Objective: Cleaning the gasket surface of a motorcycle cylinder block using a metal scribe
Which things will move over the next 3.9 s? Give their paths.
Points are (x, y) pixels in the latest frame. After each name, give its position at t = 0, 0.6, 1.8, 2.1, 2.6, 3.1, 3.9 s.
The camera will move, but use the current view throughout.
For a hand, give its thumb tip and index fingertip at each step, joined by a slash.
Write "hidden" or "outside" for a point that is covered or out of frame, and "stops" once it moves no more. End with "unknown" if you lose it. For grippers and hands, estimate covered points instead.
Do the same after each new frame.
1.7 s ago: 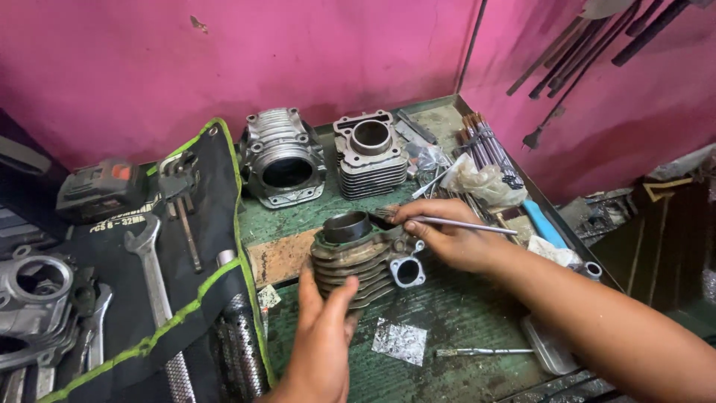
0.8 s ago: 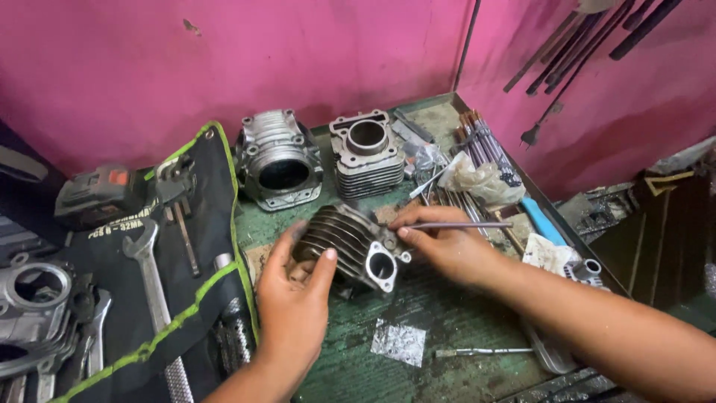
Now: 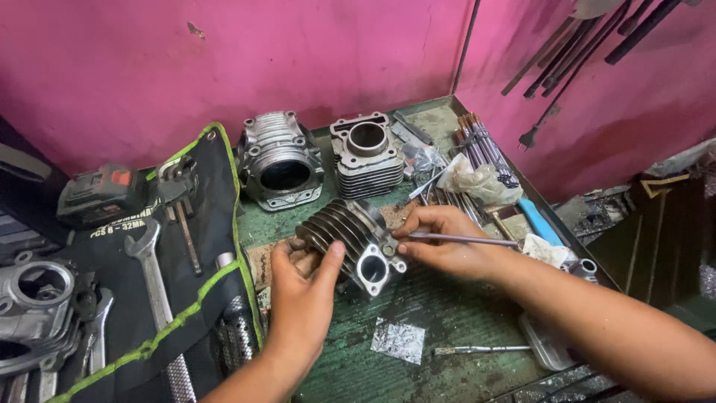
thin brush-like scribe with lilac handle: (452, 238) (464, 259) (452, 271) (460, 274) (460, 278) (438, 288) (441, 285)
left hand: (337, 248)/(311, 239) (350, 252)/(321, 245) (331, 241)/(334, 227) (331, 244)/(344, 229) (332, 244)/(350, 244) (334, 245)/(349, 248) (348, 261)/(318, 242)
right hand: (398, 250)/(401, 243) (407, 261)/(409, 259) (398, 265)/(395, 258) (403, 267)/(407, 271) (402, 268)/(407, 273) (388, 272)/(389, 261) (397, 267)/(391, 251)

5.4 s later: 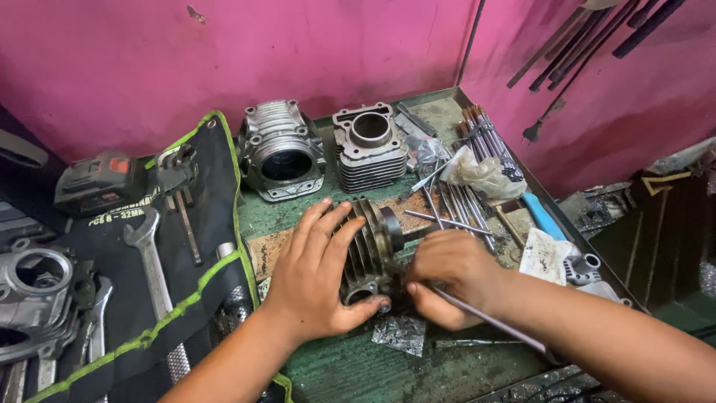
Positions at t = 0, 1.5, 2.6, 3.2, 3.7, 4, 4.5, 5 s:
thin brush-like scribe with lilac handle: (470, 309) (457, 306) (457, 293) (453, 295) (460, 296) (460, 298) (459, 287) (463, 289)
right hand: (414, 287)/(422, 296) (419, 290)/(401, 276) (411, 268)/(396, 257) (413, 275)/(395, 262) (404, 275)/(398, 273) (403, 278)/(396, 273) (407, 278)/(397, 270) (403, 283)/(402, 276)

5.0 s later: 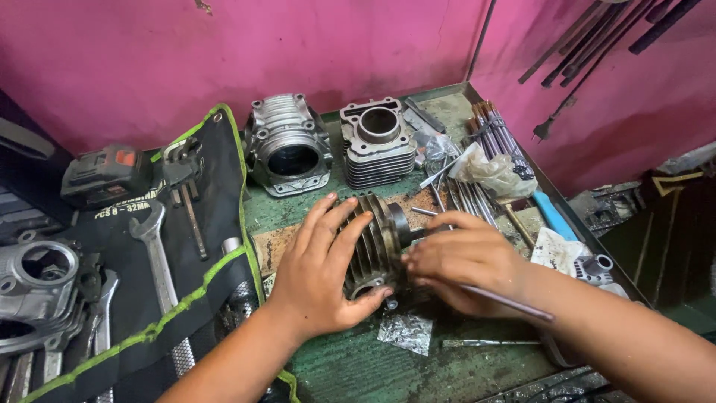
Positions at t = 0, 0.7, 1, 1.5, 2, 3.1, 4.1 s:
thin brush-like scribe with lilac handle: (474, 289) (468, 298) (468, 298) (465, 295) (473, 310) (480, 296) (475, 322)
left hand: (387, 289)/(365, 218) (386, 287)/(366, 216) (385, 288)/(366, 215) (397, 311)/(376, 222) (382, 303)/(377, 220) (386, 288)/(371, 219) (384, 293)/(372, 225)
right hand: (412, 282)/(411, 275) (410, 279)/(408, 274) (409, 281)/(410, 274) (423, 265)/(403, 256) (424, 289)/(409, 277) (425, 270)/(415, 268) (415, 296)/(399, 288)

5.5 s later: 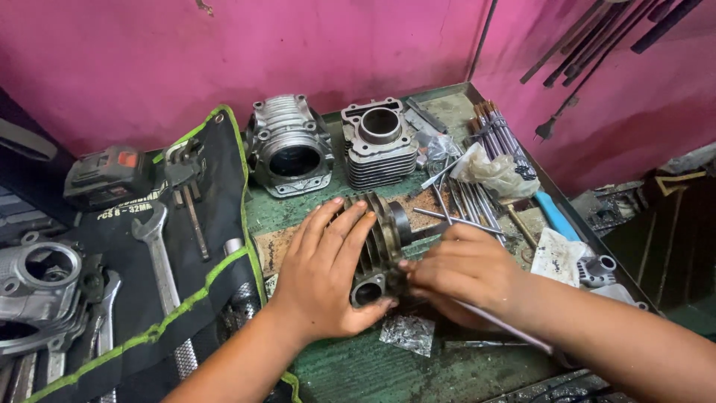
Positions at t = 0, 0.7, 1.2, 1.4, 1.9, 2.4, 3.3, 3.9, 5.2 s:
thin brush-like scribe with lilac handle: (475, 311) (476, 314) (471, 305) (473, 303) (473, 314) (468, 307) (470, 275) (469, 267) (476, 256)
left hand: (391, 299)/(371, 218) (391, 299)/(369, 210) (388, 296)/(364, 203) stops
right hand: (408, 291)/(410, 281) (414, 295)/(425, 295) (412, 289)/(421, 285) (413, 284)/(418, 274) (413, 296)/(421, 295) (414, 289)/(414, 277) (414, 269)/(412, 259) (418, 255)/(412, 248) (421, 252)/(415, 245)

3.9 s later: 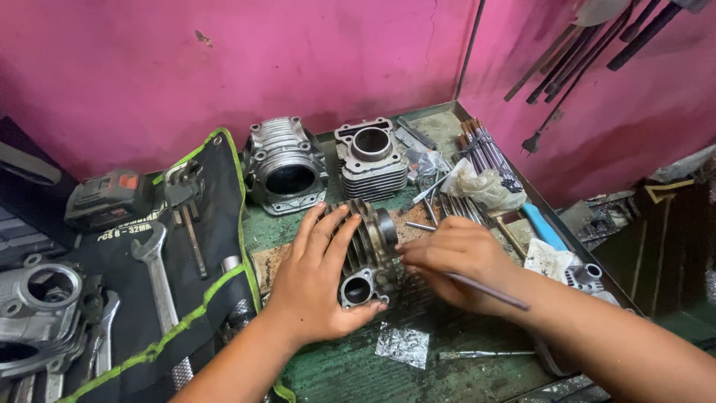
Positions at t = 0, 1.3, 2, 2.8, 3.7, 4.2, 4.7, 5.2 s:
thin brush-like scribe with lilac handle: (456, 278) (462, 266) (452, 274) (447, 283) (446, 272) (454, 271) (449, 295) (460, 285)
right hand: (408, 267)/(402, 260) (410, 264)/(404, 257) (402, 277)/(398, 272) (392, 277)/(385, 276) (396, 274)/(392, 269) (397, 270)/(390, 263) (393, 282)/(385, 275) (407, 262)/(397, 252)

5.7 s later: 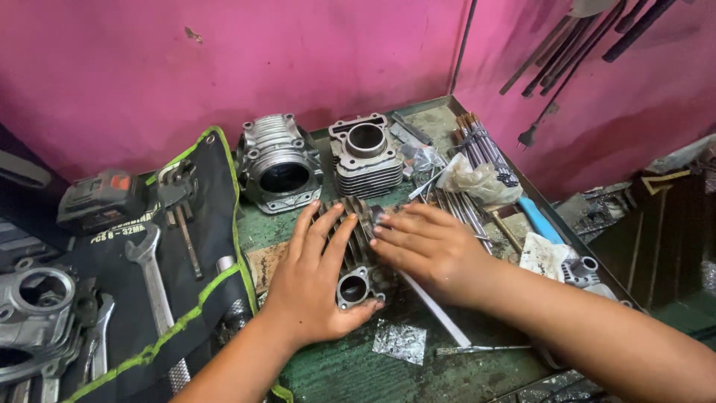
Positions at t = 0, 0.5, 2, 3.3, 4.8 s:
thin brush-like scribe with lilac handle: (423, 294) (422, 290) (439, 275) (444, 264) (445, 257)
right hand: (386, 263)/(373, 248) (377, 267)/(375, 249) (397, 261)/(402, 259) (400, 242)/(397, 242) (399, 234)/(399, 241)

